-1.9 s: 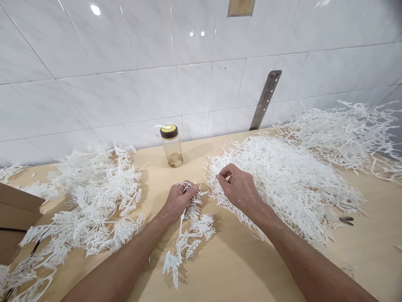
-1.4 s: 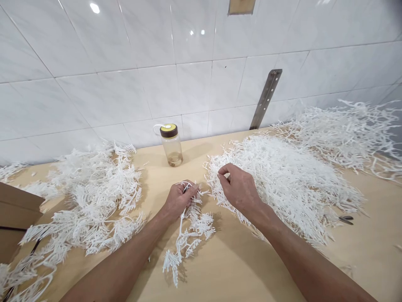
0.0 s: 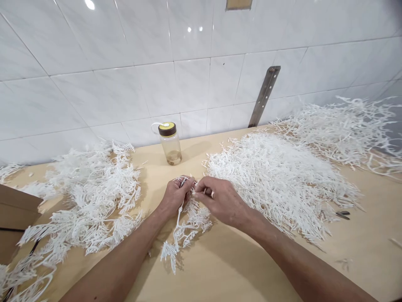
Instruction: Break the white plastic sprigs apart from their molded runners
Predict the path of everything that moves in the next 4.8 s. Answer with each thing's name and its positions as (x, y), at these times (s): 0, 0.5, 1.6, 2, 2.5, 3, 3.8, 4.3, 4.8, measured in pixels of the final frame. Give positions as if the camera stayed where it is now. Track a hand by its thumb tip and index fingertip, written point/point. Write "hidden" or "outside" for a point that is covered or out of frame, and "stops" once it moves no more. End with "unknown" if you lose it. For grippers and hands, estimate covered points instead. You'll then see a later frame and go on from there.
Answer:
left hand: (195, 177)/(195, 187) (191, 173)/(201, 179) (195, 179)/(194, 184) (196, 179)/(190, 191) (197, 181)/(191, 191) (196, 181)/(187, 190) (197, 181)/(188, 189) (201, 185)/(194, 191) (200, 180)/(193, 192)
right hand: (199, 192)/(200, 196) (207, 176)/(207, 183) (206, 178)/(209, 186) (206, 179)/(208, 186) (206, 179)/(209, 187) (208, 179)/(209, 188) (206, 183)/(203, 185) stops

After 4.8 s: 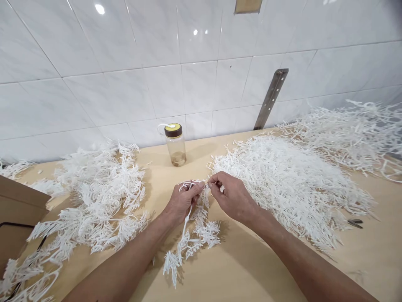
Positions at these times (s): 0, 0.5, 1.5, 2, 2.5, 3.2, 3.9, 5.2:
left hand: (206, 182)/(198, 194) (211, 189)/(200, 198) (204, 181)/(196, 191) (203, 180)/(196, 191) (207, 183)/(199, 195) (205, 184)/(194, 196) (201, 179)/(194, 192) (208, 184)/(198, 196)
right hand: (213, 184)/(210, 187) (218, 179)/(215, 182) (211, 183)/(206, 186) (210, 183)/(207, 184) (213, 184)/(210, 186) (232, 170)/(231, 172) (206, 184)/(206, 186) (210, 185)/(209, 188)

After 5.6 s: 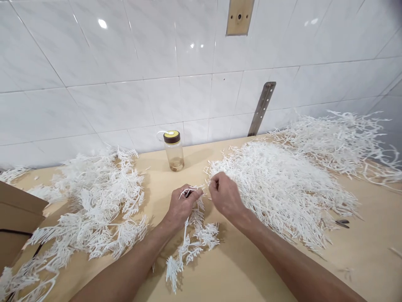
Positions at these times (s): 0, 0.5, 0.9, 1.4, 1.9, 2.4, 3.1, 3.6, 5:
white plastic runner with sprigs: (193, 232) (191, 231) (192, 231) (193, 231) (196, 232) (199, 235) (200, 235) (201, 236) (195, 236)
left hand: (206, 189)/(196, 199) (198, 183)/(191, 196) (199, 184)/(193, 195) (199, 183)/(198, 192) (195, 181)/(201, 182) (205, 189)/(199, 198) (204, 187)/(197, 198) (204, 188)/(199, 198) (200, 186)/(198, 196)
right hand: (214, 182)/(213, 185) (233, 170)/(233, 172) (217, 177)/(216, 179) (205, 186)/(208, 194) (210, 190)/(213, 197) (207, 190)/(211, 198) (207, 189)/(204, 190) (206, 191)/(203, 194) (208, 186)/(206, 190)

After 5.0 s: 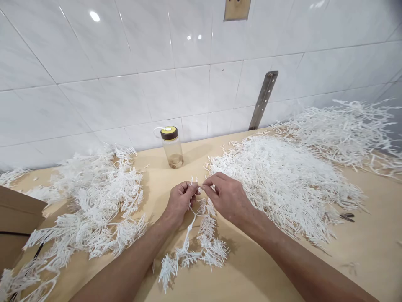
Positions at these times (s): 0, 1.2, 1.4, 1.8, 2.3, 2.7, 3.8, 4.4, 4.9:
right hand: (207, 183)/(205, 186) (206, 188)/(205, 193) (204, 188)/(203, 193) (219, 176)/(218, 179) (223, 170)/(222, 168) (202, 189)/(202, 187) (205, 187)/(204, 191) (208, 186)/(206, 188) (245, 158)/(244, 153)

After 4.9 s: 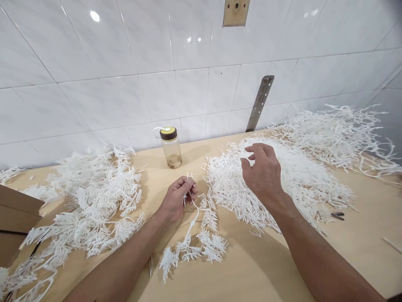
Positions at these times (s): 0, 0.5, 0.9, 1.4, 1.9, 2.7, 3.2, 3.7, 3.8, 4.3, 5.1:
white plastic runner with sprigs: (195, 229) (193, 222) (194, 221) (196, 214) (201, 206) (188, 209) stops
left hand: (195, 180)/(193, 186) (186, 176)/(185, 179) (183, 174)/(184, 178) (188, 180)/(188, 181) (207, 210)/(211, 188) (203, 190)/(202, 186) (202, 186)/(201, 186) (201, 187)/(200, 185) (200, 185)/(201, 186) (202, 186)/(201, 189) (202, 187)/(200, 186)
right hand: (242, 158)/(241, 153) (211, 190)/(216, 197) (202, 195)/(205, 193) (206, 183)/(209, 180) (211, 180)/(214, 175) (202, 183)/(205, 189) (202, 181)/(203, 186) (202, 188)/(203, 185) (200, 190)/(203, 188) (204, 181)/(204, 186) (203, 183)/(208, 188)

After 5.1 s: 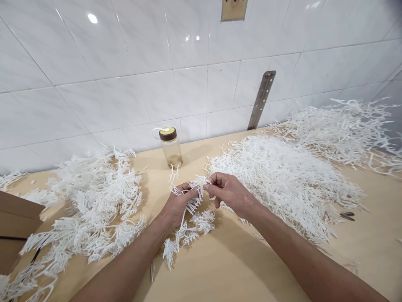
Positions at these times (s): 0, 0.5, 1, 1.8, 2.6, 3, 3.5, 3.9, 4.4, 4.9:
left hand: (203, 189)/(201, 188) (201, 187)/(199, 189) (202, 185)/(200, 191) (205, 191)/(200, 194) (210, 197)/(206, 196) (206, 190)/(204, 193) (207, 189)/(203, 195) (207, 190)/(200, 197) (207, 190)/(199, 199) (207, 193)/(203, 194)
right hand: (204, 185)/(209, 189) (205, 190)/(204, 187) (206, 186)/(206, 190) (213, 185)/(209, 187) (217, 184)/(213, 187) (232, 168)/(229, 165) (208, 188)/(207, 193) (210, 187)/(209, 190) (213, 185)/(210, 190) (220, 179)/(219, 181)

